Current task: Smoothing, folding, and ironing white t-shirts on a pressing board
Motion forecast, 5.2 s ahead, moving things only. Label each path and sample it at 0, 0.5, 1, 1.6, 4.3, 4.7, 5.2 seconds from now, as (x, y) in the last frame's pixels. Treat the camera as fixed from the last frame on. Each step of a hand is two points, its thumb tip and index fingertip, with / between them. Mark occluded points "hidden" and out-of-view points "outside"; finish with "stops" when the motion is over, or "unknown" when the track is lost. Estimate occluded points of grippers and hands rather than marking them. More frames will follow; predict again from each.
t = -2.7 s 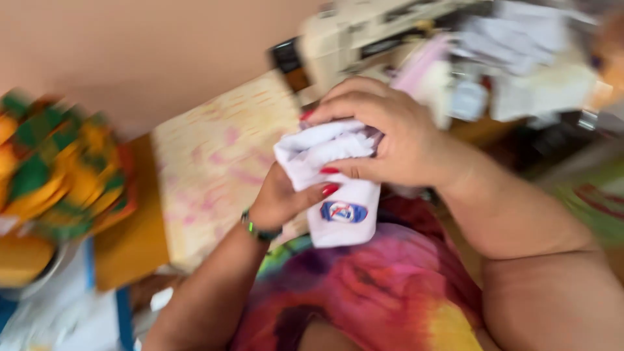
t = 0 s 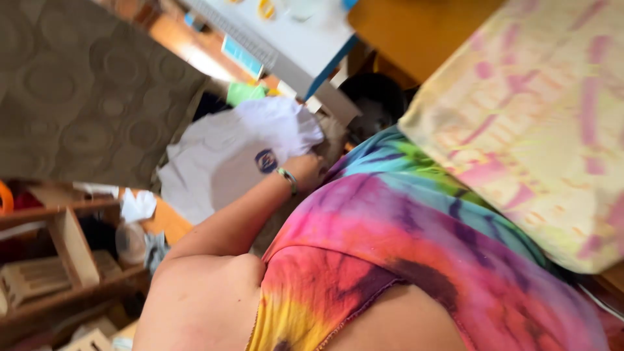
white t-shirt with blue crest: (239, 156) (257, 155) (260, 140) (268, 145) (610, 124) outside (618, 108)
left hand: (328, 178)/(323, 172) (277, 122)/(267, 109) (254, 111)/(262, 114) (282, 101)/(287, 99) (527, 44)/(503, 42) (563, 24)/outside (521, 10)/outside

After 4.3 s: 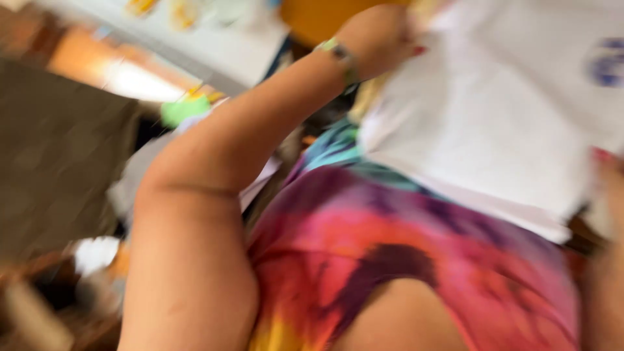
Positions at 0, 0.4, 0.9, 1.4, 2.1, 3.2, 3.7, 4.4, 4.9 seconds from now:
white t-shirt with blue crest: (502, 102) (521, 76) (505, 82) (491, 93) (494, 90) (483, 97) stops
small translucent transfer film: hidden hidden hidden hidden hidden (550, 91) (444, 183) (308, 110) hidden
left hand: (417, 43)/(397, 44) (441, 20)/outside (404, 11)/outside (392, 66)/(392, 43) outside (534, 123)/(551, 69) (446, 166)/(452, 164) (298, 127)/(299, 119) (317, 131)/(320, 127)

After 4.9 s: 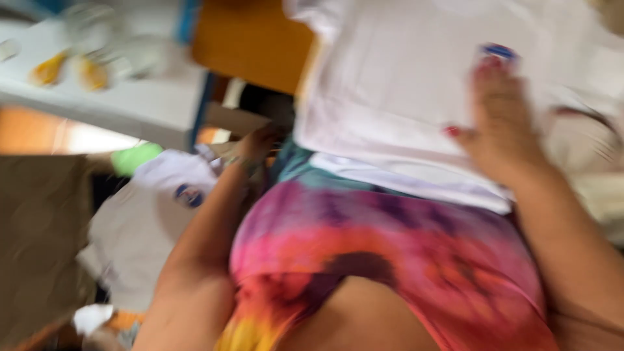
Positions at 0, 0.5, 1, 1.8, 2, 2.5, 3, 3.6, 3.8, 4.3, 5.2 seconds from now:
cream pressing cloth with red border: (580, 151) (553, 136) (574, 144) (529, 150) (513, 55) outside outside outside outside stops
pink and white iron: outside outside outside outside outside outside outside outside outside outside (528, 59)
left hand: (276, 139)/(279, 134) (289, 170)/(294, 169) (472, 187)/(505, 149) outside unknown
right hand: (449, 133)/(473, 74) (573, 178)/(590, 156) outside outside outside outside (571, 74)/(581, 75) (531, 95)/(515, 82) (498, 72)/(500, 43) outside (526, 45)/(562, 38)

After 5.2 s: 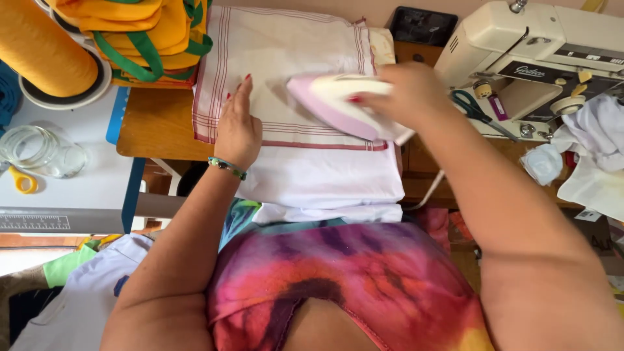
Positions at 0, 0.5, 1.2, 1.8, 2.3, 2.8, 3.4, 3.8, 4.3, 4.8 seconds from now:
pink and white iron: (346, 105) (352, 98) (365, 124) (359, 111) (359, 135) (354, 111) (352, 111) (342, 111) (353, 106) (352, 123)
left hand: (245, 120)/(248, 79) (240, 120)/(246, 82) (241, 117)/(250, 88) (244, 118)/(250, 92) stops
right hand: (354, 100)/(377, 93) (327, 87)/(356, 78) (331, 113)/(360, 99) (332, 92)/(351, 82) (334, 119)/(356, 109) (330, 95)/(350, 86) (331, 95)/(355, 88) (324, 98)/(352, 85) (329, 95)/(356, 85) (329, 113)/(361, 100)

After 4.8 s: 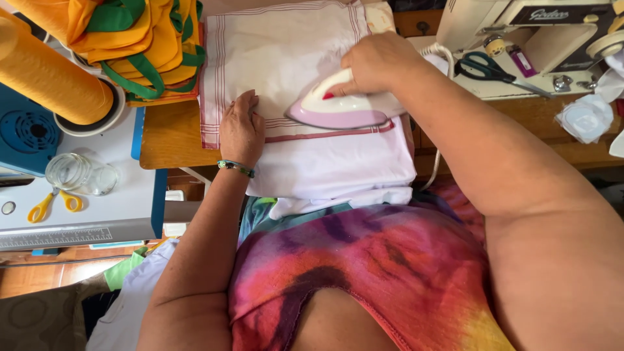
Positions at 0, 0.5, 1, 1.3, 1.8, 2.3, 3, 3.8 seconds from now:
pink and white iron: (341, 105) (337, 81) (342, 89) (344, 93) (344, 97) (343, 101) stops
right hand: (325, 100)/(359, 82) (321, 72)/(351, 55) (322, 80)/(356, 69) (323, 86)/(349, 69) (325, 91)/(362, 77) (324, 95)/(360, 81) (325, 97)/(357, 81) (326, 97)/(353, 79)

